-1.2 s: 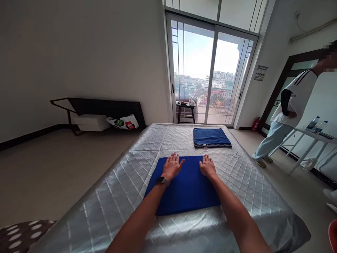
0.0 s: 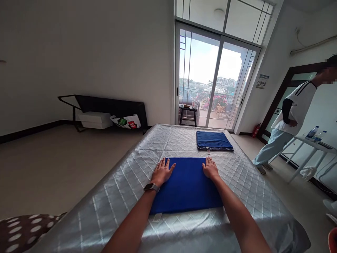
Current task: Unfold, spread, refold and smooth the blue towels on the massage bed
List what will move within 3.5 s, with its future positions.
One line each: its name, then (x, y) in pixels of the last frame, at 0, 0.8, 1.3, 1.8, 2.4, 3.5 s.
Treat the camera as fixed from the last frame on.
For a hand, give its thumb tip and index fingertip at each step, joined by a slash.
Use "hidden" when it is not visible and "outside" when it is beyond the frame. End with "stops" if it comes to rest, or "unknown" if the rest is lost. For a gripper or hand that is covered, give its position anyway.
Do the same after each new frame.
left hand: (174, 164)/(167, 159) (174, 164)/(167, 159) (205, 173)/(203, 165) (172, 175)/(168, 167) (170, 175)/(164, 168) (169, 176)/(164, 167)
right hand: (203, 162)/(206, 157) (203, 169)/(207, 163) stops

